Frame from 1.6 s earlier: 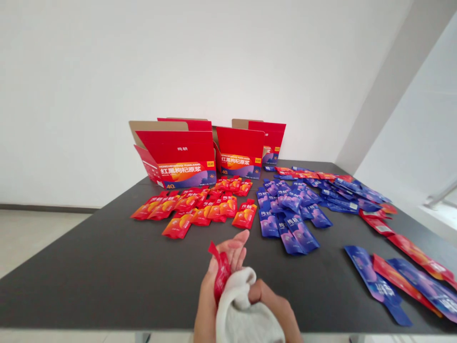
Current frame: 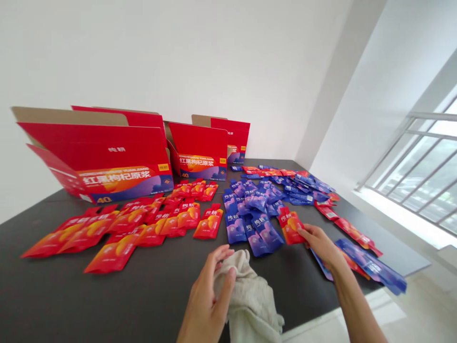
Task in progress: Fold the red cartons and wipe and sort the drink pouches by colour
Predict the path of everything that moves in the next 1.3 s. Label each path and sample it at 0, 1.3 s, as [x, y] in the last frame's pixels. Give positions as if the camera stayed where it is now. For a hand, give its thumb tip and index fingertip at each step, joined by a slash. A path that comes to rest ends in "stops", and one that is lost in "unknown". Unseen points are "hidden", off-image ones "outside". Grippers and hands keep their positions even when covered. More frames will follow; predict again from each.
white cloth: [248, 297] [250, 282]
red drink pouch: [291, 226] [206, 211]
left hand: [233, 271]/[229, 251] [260, 310]/[249, 263]
right hand: [294, 229]/[297, 236] [200, 203]/[202, 204]

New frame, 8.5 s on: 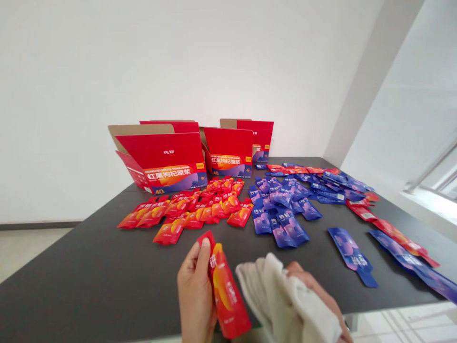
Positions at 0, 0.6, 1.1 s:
red drink pouch: [225, 289] [221, 285] [216, 267]
left hand: [213, 241]/[214, 253] [218, 269]/[217, 275] [224, 273]/[222, 273]

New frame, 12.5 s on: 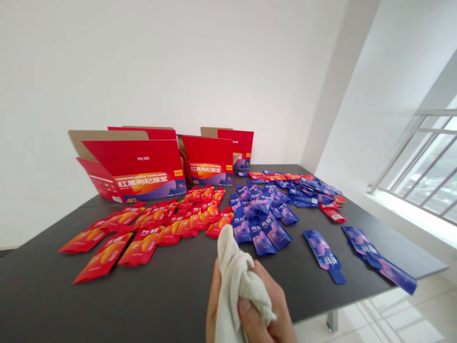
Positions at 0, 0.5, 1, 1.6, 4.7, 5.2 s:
white cloth: hidden [220, 290] [231, 293] [239, 295] hidden hidden
red drink pouch: hidden hidden [225, 290] [218, 303] hidden hidden

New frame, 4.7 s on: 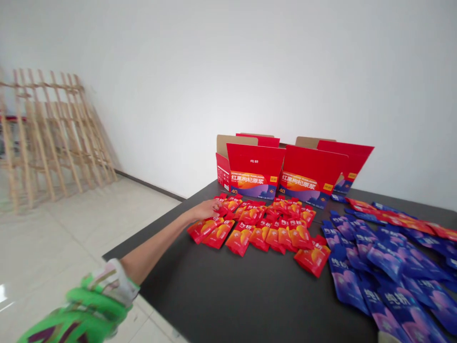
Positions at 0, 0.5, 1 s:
left hand: [224, 210]/[224, 208] [226, 221]/[228, 209] [253, 233]/[256, 212]

